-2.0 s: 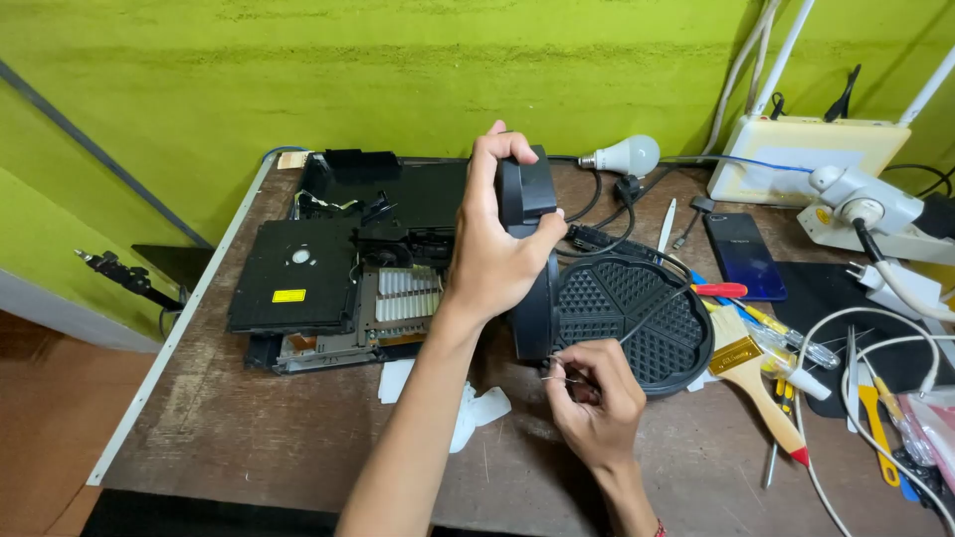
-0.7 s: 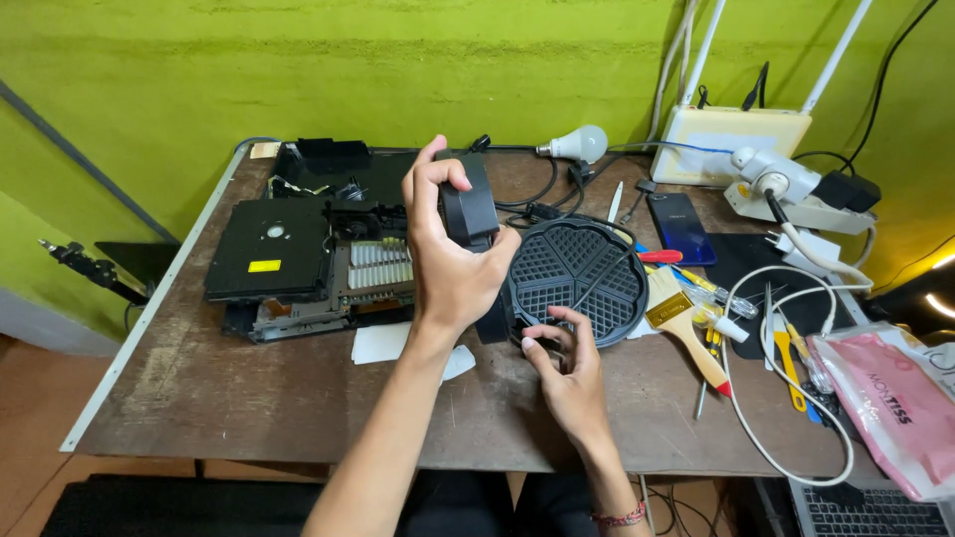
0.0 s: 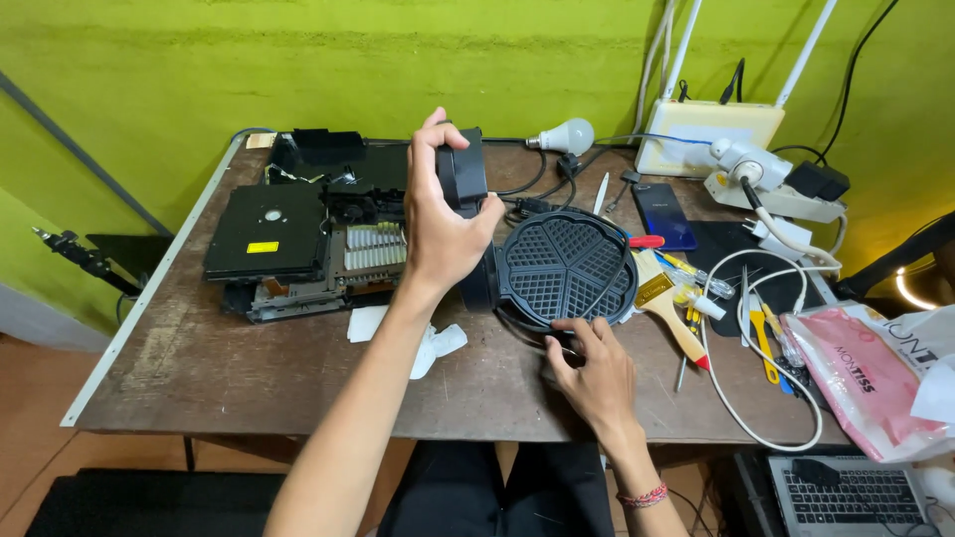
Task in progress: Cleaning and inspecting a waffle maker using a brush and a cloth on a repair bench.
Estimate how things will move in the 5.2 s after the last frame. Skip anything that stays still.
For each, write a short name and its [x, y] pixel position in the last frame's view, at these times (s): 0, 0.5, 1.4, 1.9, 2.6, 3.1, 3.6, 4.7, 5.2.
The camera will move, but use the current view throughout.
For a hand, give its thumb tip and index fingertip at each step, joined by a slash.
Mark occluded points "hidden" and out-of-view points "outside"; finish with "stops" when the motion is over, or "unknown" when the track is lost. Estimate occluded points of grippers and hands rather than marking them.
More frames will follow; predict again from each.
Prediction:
black waffle maker: [522, 246] [523, 243] [524, 234] [522, 227] [515, 175] [538, 180] [562, 214] [565, 265] [550, 238]
left hand: [490, 198]/[463, 148] [500, 233]/[422, 148] [490, 208]/[448, 154] [484, 186]/[453, 137] [469, 133]/[436, 67] [499, 130]/[477, 44] [542, 154]/[563, 70] [561, 233]/[555, 173] [508, 212]/[474, 168]
right hand: [548, 342]/[552, 329] [576, 342]/[574, 315] [577, 338]/[591, 325] [597, 330]/[609, 310] [602, 317]/[606, 311] [605, 283]/[609, 294] [600, 332]/[603, 340] [620, 329]/[608, 352] [634, 286]/[620, 286]

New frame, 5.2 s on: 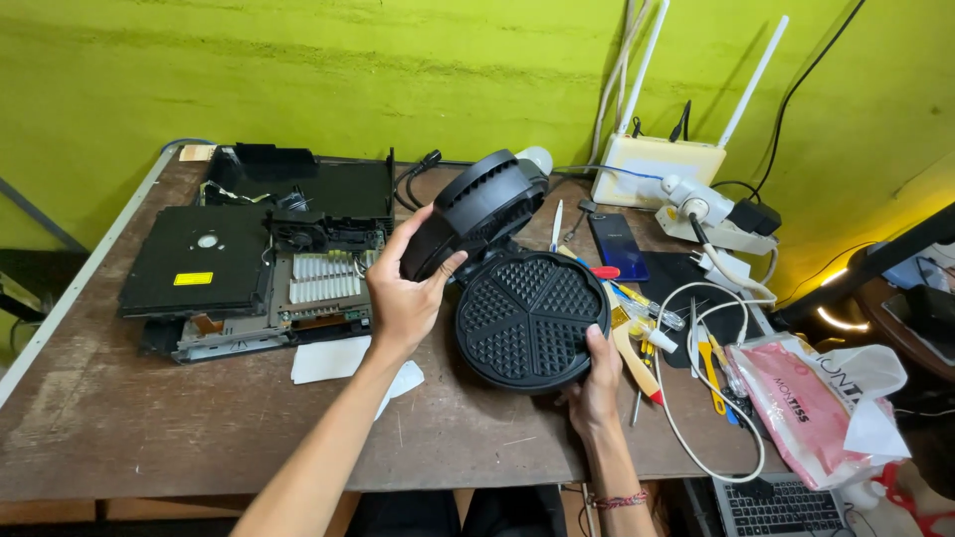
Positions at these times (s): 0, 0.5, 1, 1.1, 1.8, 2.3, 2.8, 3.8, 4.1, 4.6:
black waffle maker: [510, 276] [493, 267] [475, 270] [475, 269] [464, 269] [481, 280] [489, 287] [482, 296] [496, 295] [493, 291]
left hand: [467, 251]/[433, 205] [437, 220]/[398, 184] [392, 225]/[354, 194] [391, 226]/[353, 195] [350, 210]/[346, 195] [412, 215]/[408, 221] [459, 285]/[451, 280] [457, 306]/[446, 302] [417, 298]/[420, 297] [416, 294]/[418, 294]
right hand: [591, 323]/[578, 321] [606, 322]/[616, 322] [594, 326]/[620, 316] [591, 325]/[613, 314] [581, 301]/[577, 288] [610, 288]/[587, 293] [543, 256]/[538, 254] [529, 262]/[525, 265] [596, 266]/[588, 266] [594, 261]/[585, 260]

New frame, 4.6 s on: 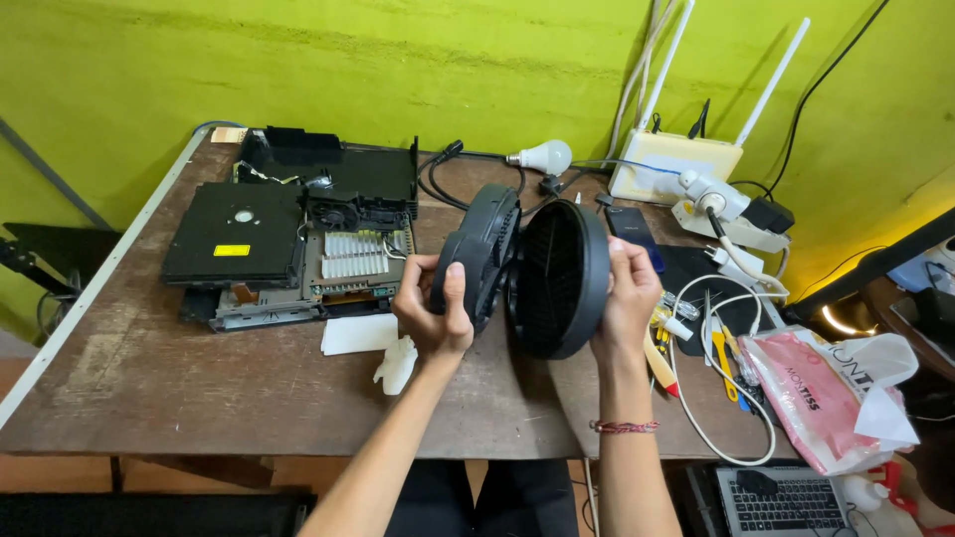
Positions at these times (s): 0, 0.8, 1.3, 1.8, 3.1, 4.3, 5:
black waffle maker: [521, 270] [522, 275] [508, 268] [510, 269] [512, 282] [507, 286] [513, 268]
left hand: [451, 267]/[450, 269] [441, 265]/[441, 264] [373, 236]/[390, 264] [371, 230]/[384, 268] [436, 294]/[437, 292] [507, 318]/[480, 262] [447, 290]/[446, 251]
right hand: [617, 246]/[608, 245] [655, 291]/[643, 279] [614, 303]/[634, 286] [622, 313]/[640, 293] [574, 330]/[574, 292] [475, 382]/[538, 289] [498, 349]/[590, 296]

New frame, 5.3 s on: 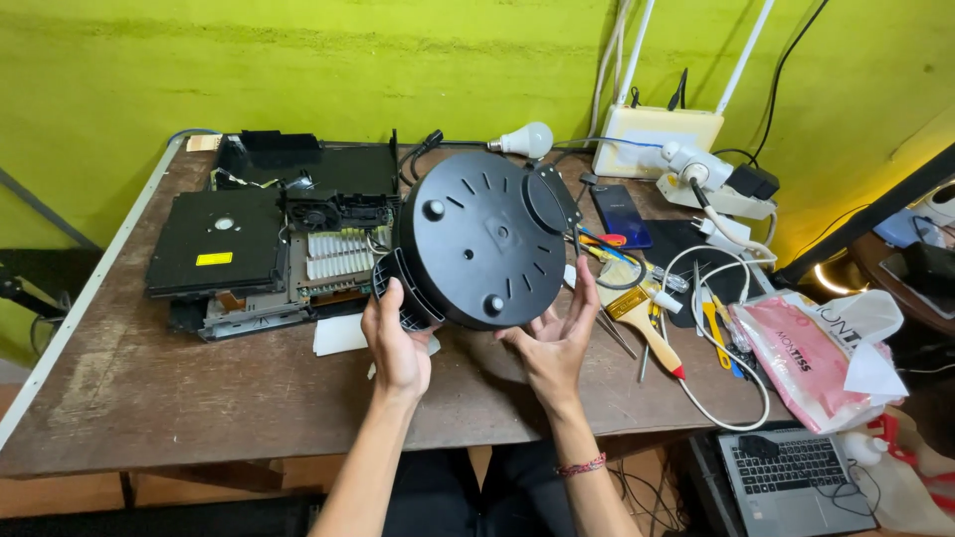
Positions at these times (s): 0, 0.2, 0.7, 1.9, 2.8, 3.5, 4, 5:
black waffle maker: [480, 242] [475, 238] [488, 231] [505, 231] [463, 241] [453, 240] [453, 248] [426, 243]
wooden paintbrush with red tip: [639, 313] [639, 313] [639, 313] [639, 313] [639, 313] [639, 313] [649, 295] [586, 259]
left hand: [392, 279]/[410, 275] [383, 282]/[401, 277] [427, 262]/[421, 228] [480, 255]/[465, 243] [434, 279]/[422, 271] [417, 277]/[422, 255] [410, 288]/[419, 265] [375, 287]/[391, 270]
right hand: [488, 333]/[587, 263] [491, 328]/[571, 259] [541, 274]/[569, 234] [557, 253]/[596, 216] [528, 270]/[544, 239] [549, 298]/[569, 256] [620, 310]/[645, 286] [592, 295]/[589, 262]

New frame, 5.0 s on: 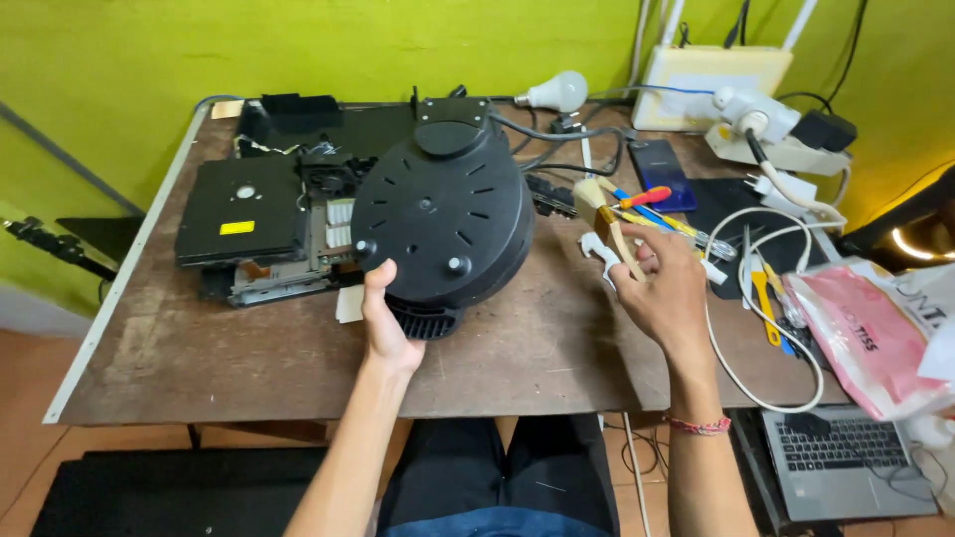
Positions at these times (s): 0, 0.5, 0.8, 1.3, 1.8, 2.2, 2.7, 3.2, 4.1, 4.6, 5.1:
black waffle maker: [442, 213] [411, 197] [404, 196] [392, 197] [400, 205] [398, 202] [404, 203] [406, 204] [404, 205] stops
wooden paintbrush with red tip: [613, 231] [559, 201] [526, 197] [508, 263] [553, 207] [543, 204] [529, 211] [549, 209] [551, 191] [487, 277] [498, 198]
small black circuit board: [552, 197] [552, 197] [552, 197] [552, 197] [552, 197] [561, 174] [567, 165] stops
left hand: [388, 262]/[407, 242] [355, 249]/[379, 227] [345, 246]/[374, 225] [332, 253]/[362, 228] [342, 259]/[368, 235] stops
right hand: [622, 269]/[620, 233] [565, 215]/[574, 200] [525, 209]/[522, 195] [500, 274]/[497, 267] [557, 218]/[561, 210] [541, 220]/[544, 208] [521, 230]/[524, 219] [549, 224]/[548, 212] [553, 196]/[552, 184] [488, 289]/[485, 285] [497, 220]/[490, 202]

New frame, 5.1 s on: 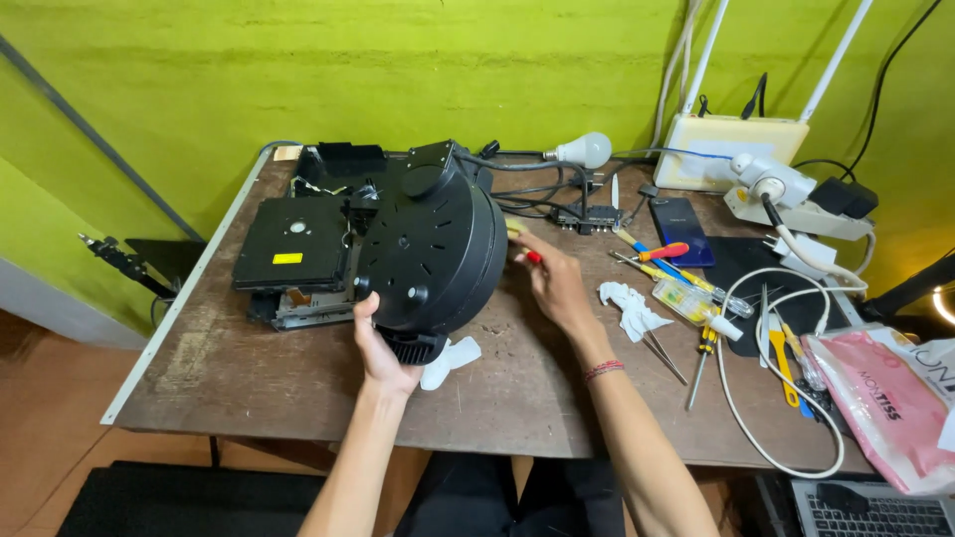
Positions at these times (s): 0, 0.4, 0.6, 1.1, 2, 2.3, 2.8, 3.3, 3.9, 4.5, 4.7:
wooden paintbrush with red tip: [521, 243] [496, 314] [525, 291] [501, 252] [500, 253] [548, 258] [505, 323] [553, 276] [599, 235] [645, 295] [657, 282]
right hand: [518, 263]/[513, 246] [496, 333]/[485, 321] [534, 312]/[525, 298] [487, 261]/[485, 262] [489, 263]/[491, 271] [561, 255]/[554, 248] [509, 346]/[505, 335] [544, 294]/[544, 287] [597, 244]/[596, 238] [643, 312]/[643, 296] [655, 293]/[655, 282]

